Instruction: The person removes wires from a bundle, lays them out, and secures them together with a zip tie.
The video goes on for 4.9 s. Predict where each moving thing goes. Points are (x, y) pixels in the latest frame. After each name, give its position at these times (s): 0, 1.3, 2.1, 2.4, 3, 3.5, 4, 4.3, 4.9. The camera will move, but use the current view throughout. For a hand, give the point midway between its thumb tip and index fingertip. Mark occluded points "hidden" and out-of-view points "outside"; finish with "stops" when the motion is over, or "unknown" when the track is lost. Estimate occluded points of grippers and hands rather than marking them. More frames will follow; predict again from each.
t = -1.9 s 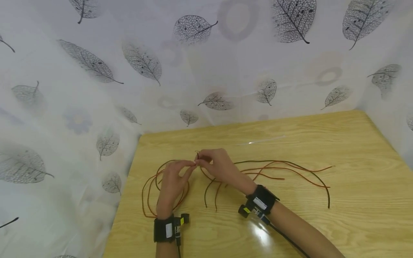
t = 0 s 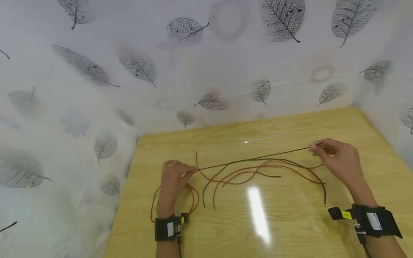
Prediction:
black wire: (248, 160) (258, 166) (249, 164) stops
long red wire: (192, 200) (192, 200) (192, 199) (192, 200) (191, 199) (191, 198) (156, 208) (144, 202) (177, 167)
left hand: (196, 171) (209, 179) (181, 180) (182, 176) (181, 177) (174, 176) (155, 179) (150, 179) (141, 182)
right hand: (312, 148) (309, 174) (280, 159) (224, 162) (184, 177) (188, 164) (206, 149) (218, 143) (277, 132)

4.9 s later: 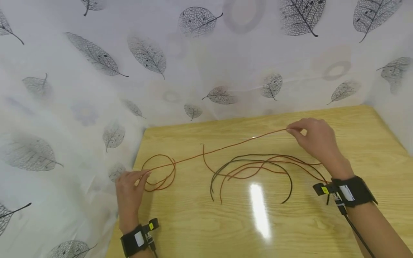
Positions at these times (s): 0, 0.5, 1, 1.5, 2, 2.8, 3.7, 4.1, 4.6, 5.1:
long red wire: (184, 161) (224, 154) (261, 157) (264, 160) (263, 155) (269, 155) stops
red wire: (156, 156) (156, 156) (156, 156) (156, 156) (156, 156) (153, 157) (157, 165) (178, 169) (179, 171) (157, 192)
left hand: (148, 174) (147, 174) (169, 171) (182, 176) (186, 180) (173, 178) (183, 173) (178, 170) (177, 171) (167, 172)
right hand: (287, 130) (336, 134) (385, 145) (370, 164) (358, 168) (283, 158) (192, 188) (178, 190) (179, 190) (207, 166)

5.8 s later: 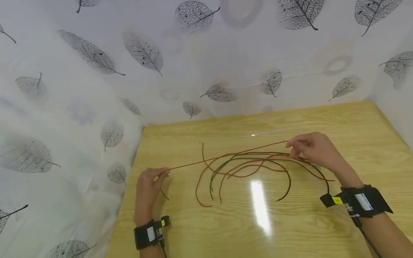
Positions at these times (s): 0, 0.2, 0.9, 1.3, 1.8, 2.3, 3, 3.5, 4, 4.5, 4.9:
red wire: (206, 161) (228, 158) (252, 157) (251, 155) stops
white zip tie: (265, 133) (265, 133) (265, 133) (265, 133) (265, 133) (265, 133) (264, 133) (264, 138) (265, 141) (269, 153) (277, 163)
left hand: (168, 172) (174, 171) (190, 169) (193, 171) (196, 174) (192, 174) (189, 173) (190, 173) (193, 173) (195, 173) (198, 172)
right hand: (288, 144) (313, 145) (339, 150) (332, 156) (322, 152) (294, 136) (289, 127) (288, 138) (287, 141) (293, 158) (301, 167)

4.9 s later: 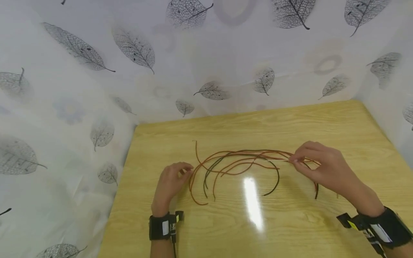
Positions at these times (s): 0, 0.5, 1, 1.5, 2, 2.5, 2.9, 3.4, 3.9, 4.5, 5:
white zip tie: (270, 161) (272, 178) (266, 191) (258, 201) (251, 195) (249, 192) (250, 192) (248, 187) (247, 183) (246, 179) (244, 173)
left hand: (192, 171) (194, 172) (195, 172) (197, 171) (199, 171) (200, 170) (201, 169) (201, 170) (207, 166) (213, 164) (220, 160)
right hand: (293, 165) (296, 186) (290, 200) (277, 209) (259, 200) (258, 195) (258, 197) (253, 190) (252, 185) (250, 179) (248, 171)

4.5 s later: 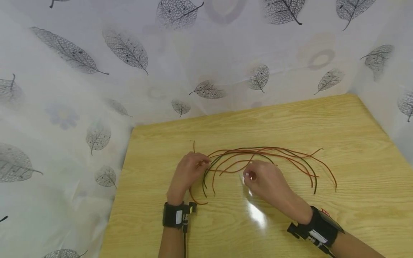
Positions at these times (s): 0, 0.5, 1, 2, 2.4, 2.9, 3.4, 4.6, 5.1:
white zip tie: (243, 177) (242, 172) (241, 169) (240, 168) (238, 166) (237, 164) (237, 162) (238, 157) (236, 158)
left hand: (210, 164) (217, 159) (220, 160) (229, 160) (230, 158) (234, 154) (234, 151) (233, 141) (233, 138)
right hand: (247, 177) (245, 169) (242, 165) (241, 170) (238, 169) (238, 168) (238, 166) stops

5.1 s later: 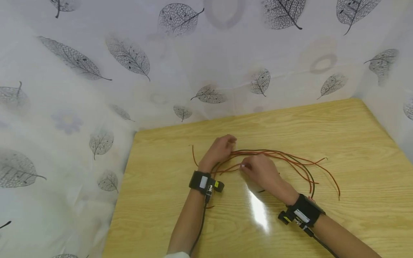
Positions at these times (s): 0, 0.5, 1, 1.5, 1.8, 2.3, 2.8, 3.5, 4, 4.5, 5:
right hand: (240, 168) (240, 168) (242, 167) (241, 168) (242, 170) (242, 169) (243, 165) (236, 168) (236, 165) (237, 163) (237, 160)

